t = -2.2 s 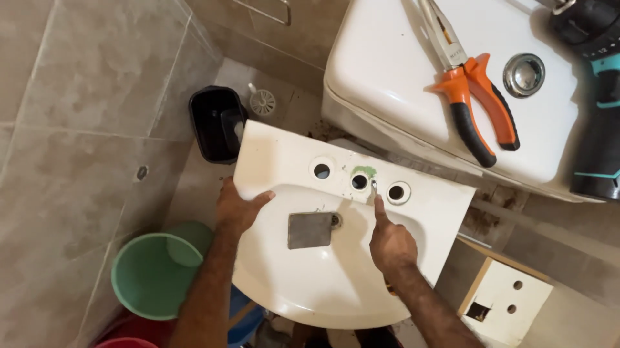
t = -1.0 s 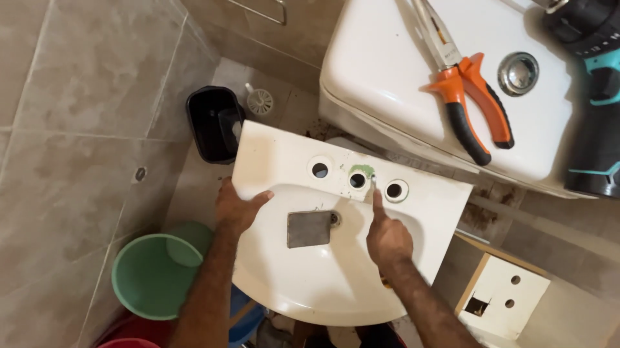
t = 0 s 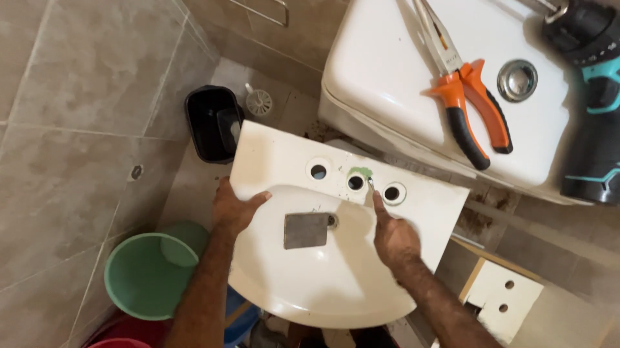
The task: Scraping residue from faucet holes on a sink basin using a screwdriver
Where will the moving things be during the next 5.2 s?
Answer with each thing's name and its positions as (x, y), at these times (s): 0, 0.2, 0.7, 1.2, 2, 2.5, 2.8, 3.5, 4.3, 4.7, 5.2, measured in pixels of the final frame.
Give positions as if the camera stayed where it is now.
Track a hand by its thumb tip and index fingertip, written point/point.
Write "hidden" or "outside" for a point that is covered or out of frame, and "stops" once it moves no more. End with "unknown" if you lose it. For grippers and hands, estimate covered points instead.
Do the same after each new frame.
screwdriver with yellow and black handle: (385, 233) (391, 237) (391, 235) (394, 241) (393, 229) (436, 209) (469, 215) (468, 232) (439, 212) (444, 214) (449, 218)
left hand: (267, 195)/(236, 184) (268, 195)/(236, 184) (272, 202)/(230, 185) (271, 203)/(232, 186) (273, 200)/(230, 178) (282, 130)/(243, 128) (281, 129)/(243, 128) (295, 121)/(262, 126) (293, 122)/(262, 120) stops
right hand: (382, 227)/(377, 197) (386, 232)/(378, 202) (391, 238)/(380, 200) (395, 241)/(382, 201) (392, 230)/(378, 197) (415, 202)/(413, 199) (444, 196)/(464, 182) (446, 216)/(464, 213) (431, 211)/(398, 191) (432, 217)/(397, 192) (436, 218)/(403, 193)

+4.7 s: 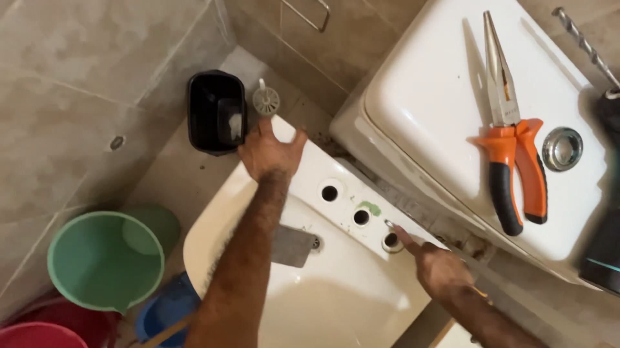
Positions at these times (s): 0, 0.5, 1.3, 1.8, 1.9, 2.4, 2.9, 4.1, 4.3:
screwdriver with yellow and black handle: (435, 259) (438, 264) (438, 263) (429, 261) (426, 262) (423, 260) (420, 260) (384, 282) (379, 278)
right hand: (422, 259)/(391, 225) (426, 261)/(396, 227) (425, 259)/(396, 223) (419, 259)/(395, 225) (420, 260)/(396, 227) (419, 261)/(395, 226) (419, 261)/(396, 223) (386, 274)/(385, 230) (376, 260)/(382, 227)

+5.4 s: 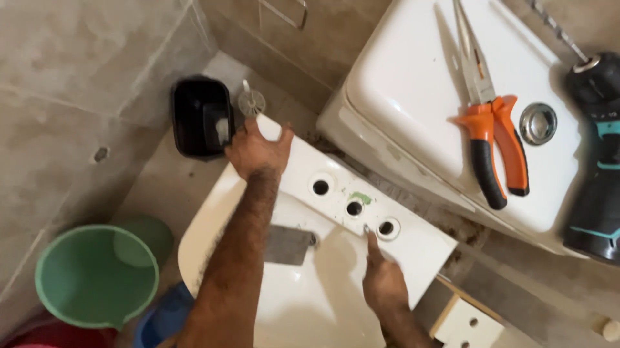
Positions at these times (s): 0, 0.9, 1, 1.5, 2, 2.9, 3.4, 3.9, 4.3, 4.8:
screwdriver with yellow and black handle: (378, 278) (386, 255) (380, 272) (383, 270) (381, 264) (382, 257) (382, 253) (386, 252) (383, 246) (379, 246)
right hand: (378, 256)/(375, 221) (379, 239)/(379, 212) (376, 248)/(376, 220) (376, 247)/(376, 219) (377, 249)/(375, 217) (381, 246)/(376, 215) (382, 247)/(376, 213) (387, 246)/(380, 210) (381, 243)/(377, 210) (377, 244)/(372, 211)

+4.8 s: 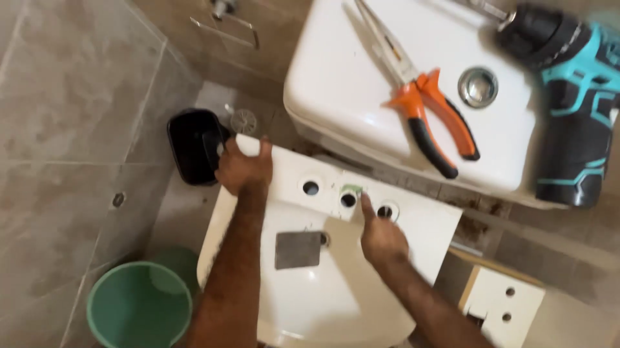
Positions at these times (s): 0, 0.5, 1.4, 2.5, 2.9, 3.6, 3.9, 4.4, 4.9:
screwdriver with yellow and black handle: (378, 238) (396, 321) outside (404, 346) (393, 255) (391, 251) stops
left hand: (265, 144)/(236, 149) (365, 205)/(350, 189) (338, 179)/(339, 183) (329, 168)/(327, 173) (265, 161)/(226, 152) (263, 148)/(234, 162) stops
right hand: (374, 237)/(364, 205) (381, 309)/(375, 278) (399, 346)/(399, 316) (395, 346)/(384, 318) (387, 257)/(384, 237) (384, 254)/(380, 227) (385, 255)/(379, 224) stops

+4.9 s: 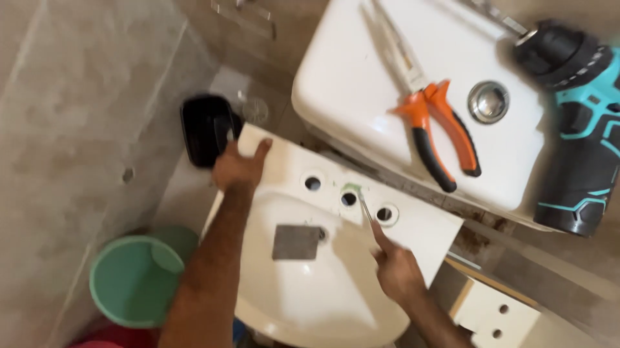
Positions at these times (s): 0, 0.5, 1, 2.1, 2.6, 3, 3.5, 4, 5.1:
screwdriver with yellow and black handle: (385, 249) (387, 250) (368, 249) (401, 266) (428, 273) (431, 274) (328, 262) (316, 237) (323, 228)
white sink basin: (325, 244) (325, 244) (324, 239) (327, 234) stops
left hand: (268, 136)/(239, 147) (267, 138)/(237, 146) (262, 140)/(230, 132) (288, 202)/(257, 192) (247, 208)/(218, 199) (250, 206)/(219, 197) (317, 214)/(314, 213) (333, 197)/(339, 202) (340, 191)/(342, 203)
right hand: (377, 252)/(375, 220) (378, 250)/(376, 219) (362, 253)/(368, 225) (384, 262)/(393, 254) (418, 270)/(420, 282) (416, 272)/(418, 284) (320, 264)/(323, 257) (310, 245)/(324, 224) (319, 239)/(325, 216)

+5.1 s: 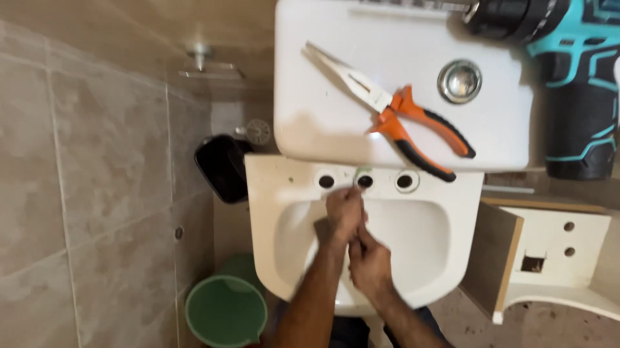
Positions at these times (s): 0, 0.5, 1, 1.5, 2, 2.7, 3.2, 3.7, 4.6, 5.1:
screwdriver with yellow and black handle: (356, 232) (356, 230) (358, 235) (355, 232) (353, 233) (354, 235) (353, 235) (354, 238) (328, 236) (328, 220)
left hand: (360, 191)/(366, 201) (356, 192)/(364, 193) (357, 193)/(364, 195) (360, 190)/(366, 196) (358, 187)/(364, 193) (357, 188)/(364, 202) (358, 200)/(362, 203) (342, 232)/(345, 241) (322, 249)/(322, 233) (325, 232)/(321, 222)
right hand: (356, 245)/(354, 220) (355, 242)/(353, 221) (356, 246)/(356, 221) (353, 242)/(354, 216) (352, 240)/(352, 218) (354, 238)/(349, 217) (352, 235)/(347, 222) (346, 244)/(359, 219) (343, 220)/(343, 191) (339, 214)/(345, 184)

